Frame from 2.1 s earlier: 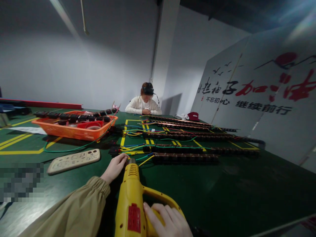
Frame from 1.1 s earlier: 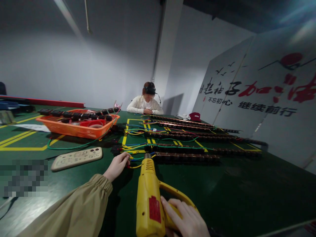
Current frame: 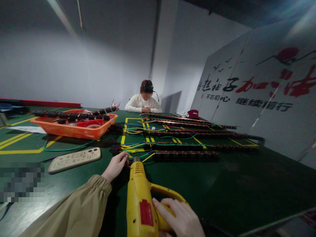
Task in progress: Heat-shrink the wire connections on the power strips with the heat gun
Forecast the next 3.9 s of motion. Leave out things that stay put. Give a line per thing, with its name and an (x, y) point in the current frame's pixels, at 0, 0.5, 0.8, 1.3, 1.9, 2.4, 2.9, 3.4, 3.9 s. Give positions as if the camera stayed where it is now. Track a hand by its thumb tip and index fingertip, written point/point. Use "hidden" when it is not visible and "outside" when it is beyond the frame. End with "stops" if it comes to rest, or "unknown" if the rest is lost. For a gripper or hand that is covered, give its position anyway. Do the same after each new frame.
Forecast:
yellow heat gun: (141, 199) (153, 194) (153, 193) (152, 194) (144, 198) (130, 197) (150, 191) (153, 190) (146, 190)
right hand: (156, 228)/(154, 200) (173, 218)/(164, 195) (176, 218)/(163, 193) (175, 221)/(164, 192) (165, 225)/(159, 202) (148, 222)/(147, 200) (175, 215)/(165, 194) (174, 214)/(173, 190) (162, 215)/(167, 202)

